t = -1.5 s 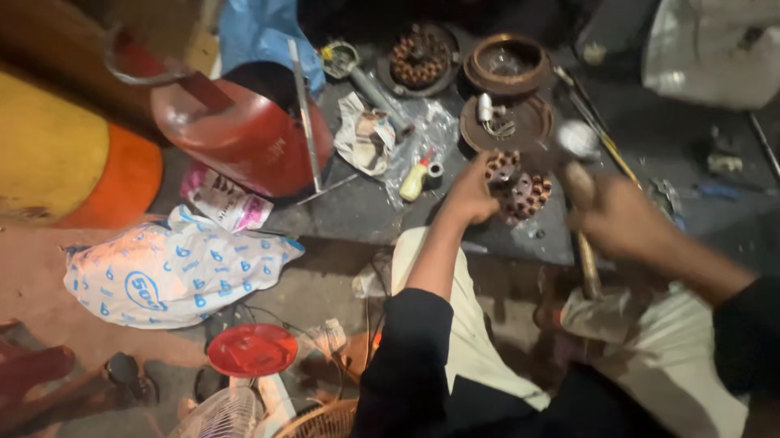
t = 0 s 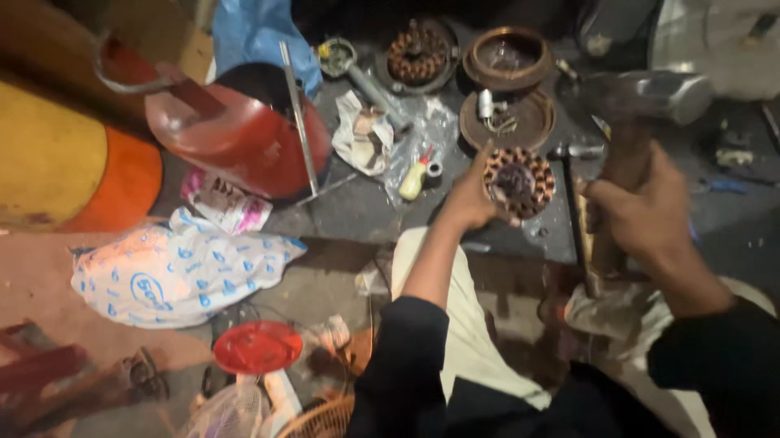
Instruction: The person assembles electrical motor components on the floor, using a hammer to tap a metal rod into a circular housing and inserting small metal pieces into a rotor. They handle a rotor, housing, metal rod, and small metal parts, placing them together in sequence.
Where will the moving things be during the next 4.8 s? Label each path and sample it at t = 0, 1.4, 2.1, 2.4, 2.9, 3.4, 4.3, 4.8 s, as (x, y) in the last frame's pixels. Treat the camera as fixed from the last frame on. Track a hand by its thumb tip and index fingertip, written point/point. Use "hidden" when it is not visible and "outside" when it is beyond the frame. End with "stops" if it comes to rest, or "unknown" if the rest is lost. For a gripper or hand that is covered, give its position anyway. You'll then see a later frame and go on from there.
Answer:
copper-wound motor rotor: (519, 184) (506, 164) (360, 214) (357, 207) stops
heavy club hammer: (631, 140) (616, 207) (613, 200) (614, 200) (613, 229) (572, 240) (542, 211) (539, 214)
short steel motor shaft: hidden hidden (498, 183) (498, 183) (489, 140) (487, 225) (504, 224) (503, 229)
wide steel pipe sleeve: hidden hidden (497, 191) (497, 191) (502, 160) stops
left hand: (514, 221)/(487, 138) (468, 173)/(464, 159) (348, 212)/(336, 214) (458, 200)/(448, 179) (499, 132)/(496, 122) (501, 223)/(504, 223) (512, 233)/(495, 233) (506, 235)/(496, 241)
right hand: (588, 189)/(608, 154) (557, 219)/(588, 194) (598, 241)/(628, 220) (596, 229)/(629, 217) (596, 257)/(623, 240) (556, 277)/(572, 258) (537, 247)/(554, 207) (539, 244)/(556, 211)

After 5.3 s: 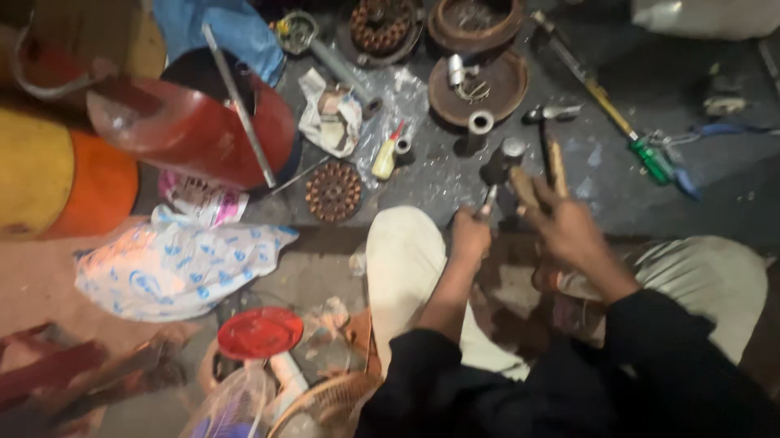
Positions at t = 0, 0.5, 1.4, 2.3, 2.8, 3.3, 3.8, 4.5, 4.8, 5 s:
heavy club hammer: (517, 178) (520, 168) (529, 188) (522, 191) (509, 188) (520, 195) (532, 194) (540, 183) (539, 208) (556, 192)
short steel motor shaft: (489, 201) (490, 197) (494, 204) (486, 211) (494, 213) (497, 214) stops
left hand: (488, 205)/(485, 216) (490, 203)/(489, 211) (491, 204)/(495, 215) (495, 230)/(497, 238) (495, 236)/(496, 237) (499, 227)/(494, 228) (503, 233)/(488, 227) (498, 240)/(486, 231) (504, 239)/(486, 230) (504, 243)/(486, 233)
right hand: (527, 211)/(541, 178) (529, 203)/(547, 167) (532, 215)/(547, 181) (536, 223)/(548, 184) (526, 228)/(535, 188) (535, 228)/(546, 187) (543, 224)/(554, 184) (554, 223)/(572, 181) (546, 234)/(564, 195) (569, 228)/(594, 186)

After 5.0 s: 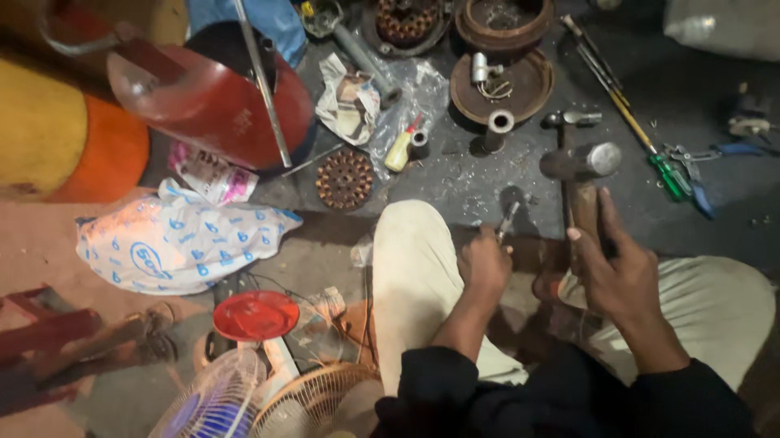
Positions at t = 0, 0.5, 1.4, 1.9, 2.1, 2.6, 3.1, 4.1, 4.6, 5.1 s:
heavy club hammer: (584, 195) (546, 204) (624, 188) (636, 167) stops
short steel motor shaft: (508, 220) (503, 222) (498, 218) (590, 175) (650, 123) (655, 74) stops
wide steel pipe sleeve: (498, 129) (498, 129) (498, 129) (498, 129) (498, 129) (451, 126) (446, 124) (432, 117) stops
silver capacitor with wires: (481, 68) (481, 68) (481, 68) (481, 68) (481, 68) (481, 68) (483, 80) (618, 45) stops
round motor housing cover: (502, 85) (502, 85) (502, 85) (502, 85) (502, 85) (502, 85) (502, 85) (544, 104) (494, 174) (504, 198)
left hand: (508, 248)/(491, 236) (506, 251)/(488, 237) (514, 234)/(492, 237) (563, 207)/(532, 179) (526, 169)/(484, 131) (459, 140)/(446, 111) (464, 136)/(453, 108) (463, 151)/(424, 130) (447, 158)/(439, 154) (477, 181)/(465, 163)
right hand: (577, 238)/(607, 197) (547, 243)/(564, 201) (619, 226)/(646, 192) (594, 186)/(582, 189) (629, 162)/(658, 144) (532, 168)/(551, 129) (518, 89)/(516, 74) (575, 101)/(581, 96) (523, 213)/(517, 197) (553, 259)/(561, 251)

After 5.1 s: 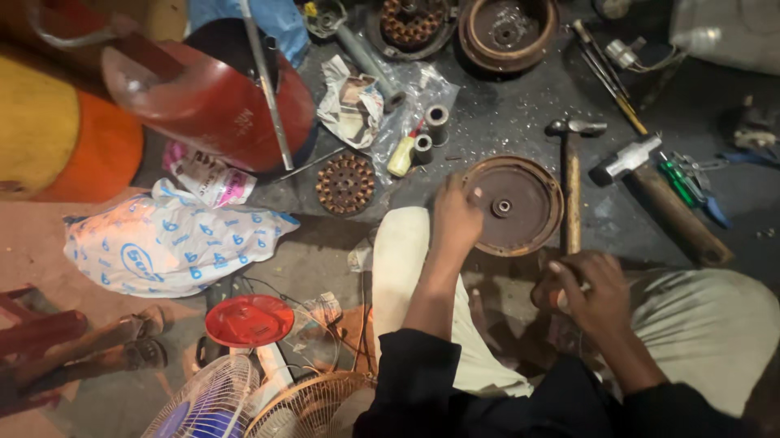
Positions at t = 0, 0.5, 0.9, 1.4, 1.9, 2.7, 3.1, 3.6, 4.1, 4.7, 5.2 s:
red metal tool bucket: (213, 97) (234, 103) (237, 97) (240, 80) stops
steel bearing puller: hidden hidden hidden hidden hidden (320, 145) (244, 91) hidden hidden hidden hidden
steel bearing puller with crossbar: hidden hidden hidden hidden hidden hidden hidden hidden hidden (484, 181) (567, 196)
left hand: (479, 188)/(467, 170) (96, 9)/(67, 16) (99, 25)/outside outside (277, 74)/(285, 59) (285, 151)/(286, 145) (247, 121)/(231, 115) (290, 113)/(285, 123) (248, 55)/(229, 58) (457, 164)/(452, 154) (427, 141)/(430, 137)
right hand: (555, 268)/(563, 260) (558, 266)/(566, 255) (556, 264)/(562, 253) (560, 272)/(565, 257) (560, 274)/(565, 257) (557, 266)/(564, 251) (553, 254)/(561, 235) (553, 269)/(552, 247) (551, 271)/(560, 251) (527, 206)/(530, 173) (602, 186)/(587, 184)

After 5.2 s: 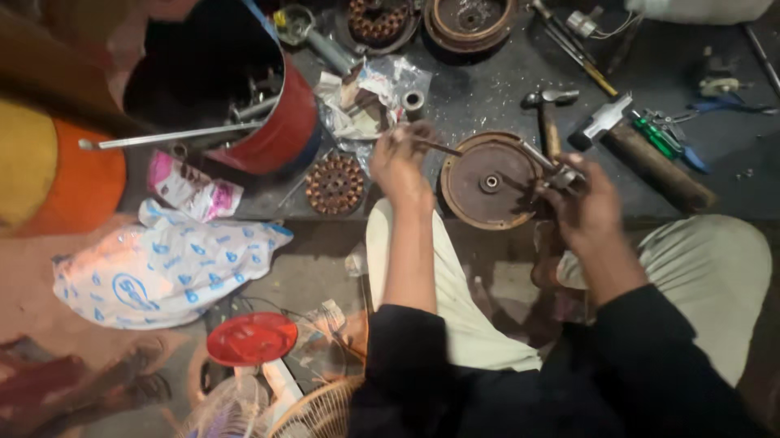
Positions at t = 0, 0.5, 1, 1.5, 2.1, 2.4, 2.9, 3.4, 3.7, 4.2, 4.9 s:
steel bearing puller with crossbar: (551, 168) (510, 154) (502, 150) (501, 158) (505, 167) (504, 165) (518, 161) (500, 174) (499, 174) (503, 176) (504, 177)
thin dark metal rod: (433, 145) (447, 145) (452, 142) (450, 145) (459, 147) (457, 146) (480, 148) hidden hidden hidden (550, 150)
small ball bearing: hidden hidden hidden hidden hidden hidden (546, 170) (589, 167) (585, 160) stops
left hand: (408, 132)/(411, 127) (479, 136)/(476, 143) (473, 136)/(467, 146) (475, 137)/(468, 147) (486, 142)/(480, 147) (488, 146)/(482, 152) (505, 142)/(501, 150) (506, 166)/(493, 149) (501, 174)/(496, 155) (500, 187)/(504, 137) (500, 174)/(505, 149)
right hand: (584, 153)/(569, 154) (523, 169)/(525, 143) (545, 135)/(539, 135) (536, 146)/(533, 141) (535, 149)/(533, 140) (540, 159)/(530, 152) (548, 171)/(552, 156) (589, 169)/(604, 152) (577, 174)/(590, 158) (506, 181)/(510, 161) (573, 140)/(594, 134)

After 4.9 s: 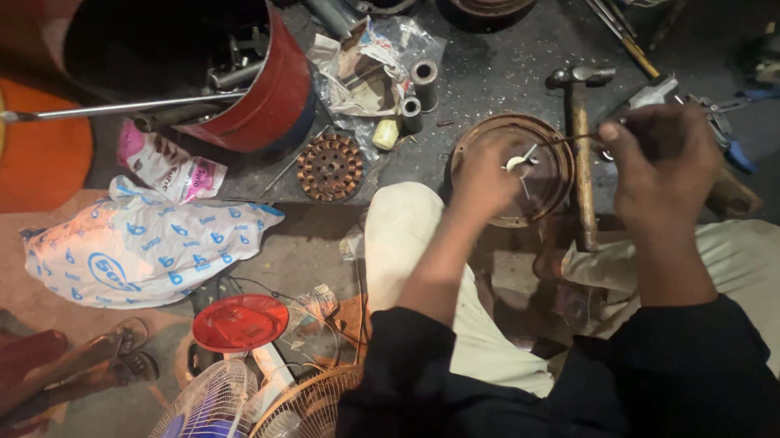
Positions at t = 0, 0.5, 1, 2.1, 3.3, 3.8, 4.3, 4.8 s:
thin dark metal rod: (578, 139) (545, 153) (538, 146) (535, 145) (525, 145) (525, 148) stops
left hand: (513, 161)/(521, 134) (517, 175)/(523, 152) (512, 172)/(521, 152) (508, 164)/(513, 147) (499, 170)/(506, 147) (504, 167)/(509, 148) stops
right hand: (606, 129)/(631, 122) (569, 140)/(585, 137) (557, 126)/(578, 127) (560, 129)/(580, 129) (527, 138)/(544, 138) (523, 148)/(536, 145) (523, 155)/(534, 153) (520, 152)/(527, 148)

